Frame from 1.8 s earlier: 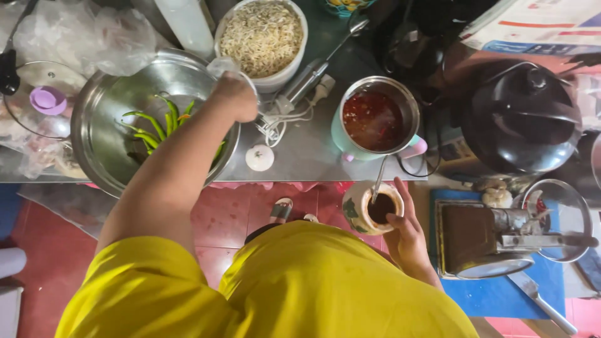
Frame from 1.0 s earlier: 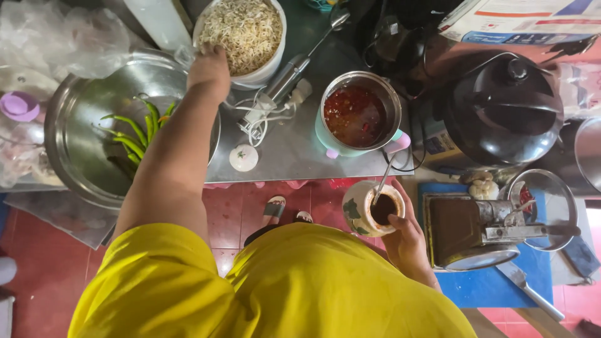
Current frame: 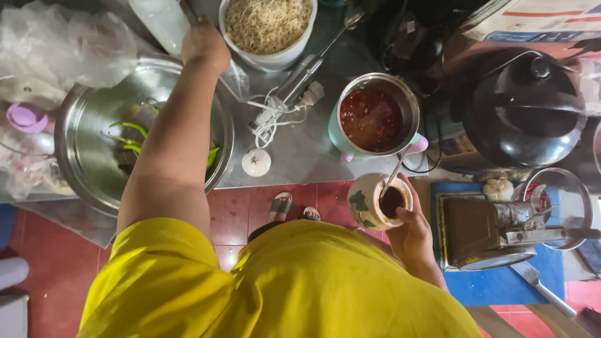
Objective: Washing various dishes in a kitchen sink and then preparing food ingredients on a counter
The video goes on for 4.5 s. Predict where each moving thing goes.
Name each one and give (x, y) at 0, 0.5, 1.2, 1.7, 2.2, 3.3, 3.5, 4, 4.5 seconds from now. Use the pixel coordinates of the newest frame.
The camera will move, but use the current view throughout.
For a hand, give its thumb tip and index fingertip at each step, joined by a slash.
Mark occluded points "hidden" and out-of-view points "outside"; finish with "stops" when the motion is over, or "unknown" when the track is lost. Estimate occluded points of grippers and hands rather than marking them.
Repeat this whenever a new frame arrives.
white ceramic jar with green leaf pattern: (379, 202) (381, 201) (305, 212) (127, 308) outside outside outside outside outside
metal spoon: (393, 175) (389, 174) (287, 179) (94, 278) outside outside outside outside outside
left hand: (213, 44)/(203, 24) (277, 164)/(267, 147) (256, 229)/(267, 213) outside outside outside outside outside outside
right hand: (400, 212)/(398, 177) (402, 213)/(403, 175) (322, 215)/(310, 172) (132, 297)/(117, 268) outside outside outside outside outside

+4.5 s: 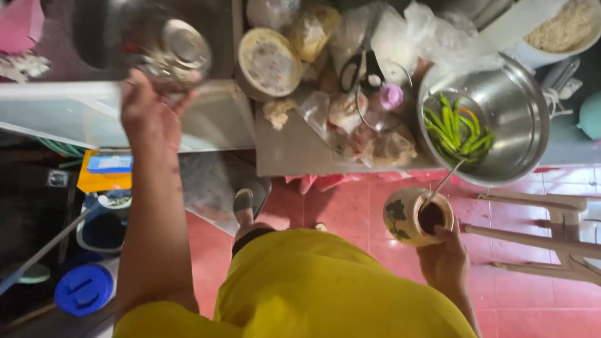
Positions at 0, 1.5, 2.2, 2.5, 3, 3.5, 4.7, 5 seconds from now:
white ceramic jar with green leaf pattern: (418, 216) (271, 133) (272, 110) (277, 113) (282, 117) (284, 116) (287, 117) (288, 121)
metal spoon: (442, 184) (296, 111) (279, 120) (292, 131) (305, 149) (306, 153) (306, 149) (311, 157)
small steel bowl: (175, 54) hidden (277, 141) stops
left hand: (137, 77)/(151, 67) (247, 97)/(285, 121) (261, 95)/(278, 104) (271, 107)/(280, 102) (282, 128)/(294, 88) (281, 132)/(296, 84) (281, 134)/(300, 87) (282, 141)/(307, 89)
right hand: (436, 231)/(438, 207) (265, 130)/(312, 93) (289, 148)/(286, 139) (296, 150)/(296, 140) (324, 166)/(319, 160) (327, 170)/(322, 164) (310, 164)/(309, 153) (324, 176)/(319, 165)

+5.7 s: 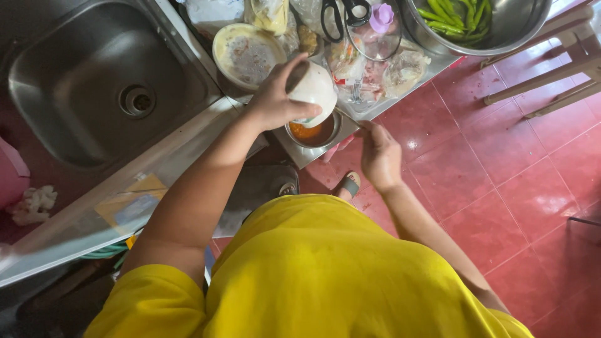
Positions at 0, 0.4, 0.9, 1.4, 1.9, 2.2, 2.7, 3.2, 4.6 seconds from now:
white ceramic jar with green leaf pattern: (312, 93) (305, 88) (307, 87) (305, 85) (315, 86) (325, 96) (328, 104) (311, 97) (324, 101)
metal spoon: (347, 116) (340, 112) (342, 94) (345, 99) (350, 101) (354, 118) (356, 125) (356, 115) (339, 127)
left hand: (317, 113)/(306, 55) (303, 85)/(308, 67) (313, 84)/(304, 66) (300, 87)/(309, 70) (320, 103)/(319, 47) (329, 129)/(334, 54) (332, 128)/(332, 60) (316, 117)/(307, 55) (324, 134)/(334, 64)
right hand: (367, 131)/(360, 124) (355, 125)/(351, 119) (372, 116)/(354, 103) (381, 112)/(359, 99) (372, 111)/(361, 104) (370, 126)/(365, 119) (366, 131)/(362, 126) (383, 121)/(375, 118) (343, 133)/(340, 123)

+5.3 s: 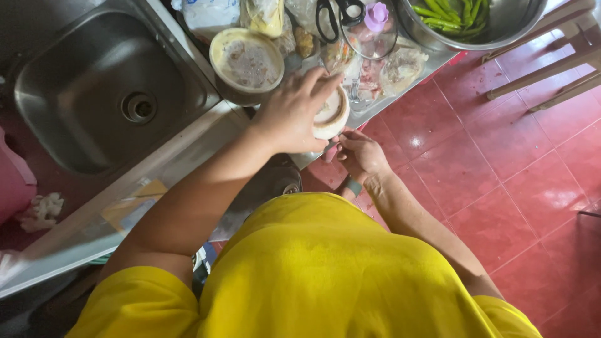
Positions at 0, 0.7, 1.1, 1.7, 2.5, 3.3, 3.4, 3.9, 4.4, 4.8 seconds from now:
white ceramic jar with green leaf pattern: (327, 109) (334, 117) (319, 101) (272, 96) (280, 87) (306, 80) (308, 83) (309, 83) (310, 89) (297, 80)
metal spoon: (337, 140) (337, 135) (338, 132) (312, 92) (316, 87) (348, 93) (347, 95) (354, 94) (343, 106) (347, 100)
left hand: (323, 142)/(344, 75) (331, 152)/(348, 79) (329, 138)/(319, 67) (241, 77)/(275, 87) (246, 79)/(269, 76) (277, 57)/(299, 67) (279, 58)/(300, 68) (287, 58)/(306, 69) (289, 61)/(310, 71) (274, 54)/(307, 69)
right hand: (338, 140)/(336, 130) (332, 146)/(329, 131) (345, 138)/(338, 128) (348, 97)/(337, 94) (356, 94)/(344, 93) (379, 98)/(367, 95) (377, 99)/(366, 97) (388, 104)/(375, 97) (376, 110)/(366, 109) (388, 106)/(382, 105)

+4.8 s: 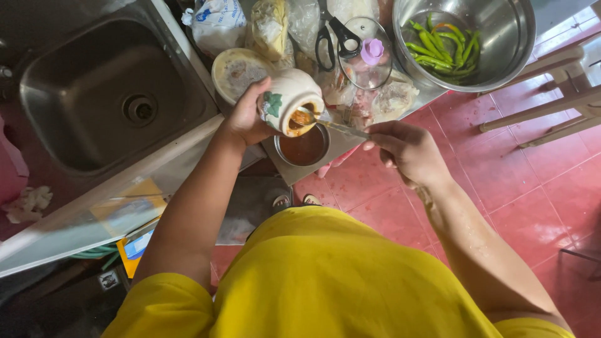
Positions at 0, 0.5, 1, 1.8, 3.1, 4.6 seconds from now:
white ceramic jar with green leaf pattern: (291, 102) (259, 105) (237, 104) (84, 106) hidden (51, 81)
metal spoon: (336, 126) (339, 137) (333, 140) (96, 106) hidden hidden
left hand: (271, 77)/(301, 92) (227, 81)/(267, 90) (189, 102)/(246, 95) (43, 96)/(87, 100) (44, 96)/(47, 98) (45, 73)/(58, 80)
right hand: (374, 135)/(368, 133) (374, 154)/(365, 148) (363, 156)/(357, 153) (123, 109)/(122, 106) (36, 84)/(40, 77) outside

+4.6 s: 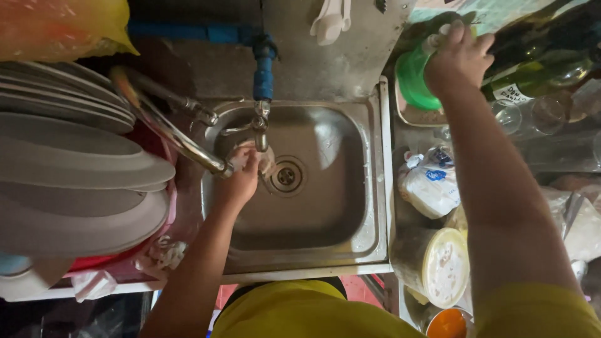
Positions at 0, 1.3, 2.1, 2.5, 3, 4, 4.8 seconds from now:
white ceramic jar with green leaf pattern: (254, 158) hidden (251, 157) (248, 163) (254, 163) (265, 164) (265, 169)
metal spoon: hidden hidden hidden (263, 182) (263, 182) (225, 204) (211, 198)
yellow and green sponge: hidden (230, 153) (317, 200) (290, 168) (280, 156) (290, 198) (302, 202)
left hand: (255, 152)/(257, 156) (208, 140)/(202, 134) (270, 157)/(276, 169) (219, 145)/(215, 139) (236, 157)/(227, 139) (212, 244)/(212, 222) (201, 234)/(202, 213)
right hand: (447, 63)/(456, 27) (207, 163)/(228, 140) (314, 202)/(322, 181) (285, 172)/(290, 151) (271, 154)/(280, 140) (274, 184)/(280, 177) (270, 176)/(267, 193)

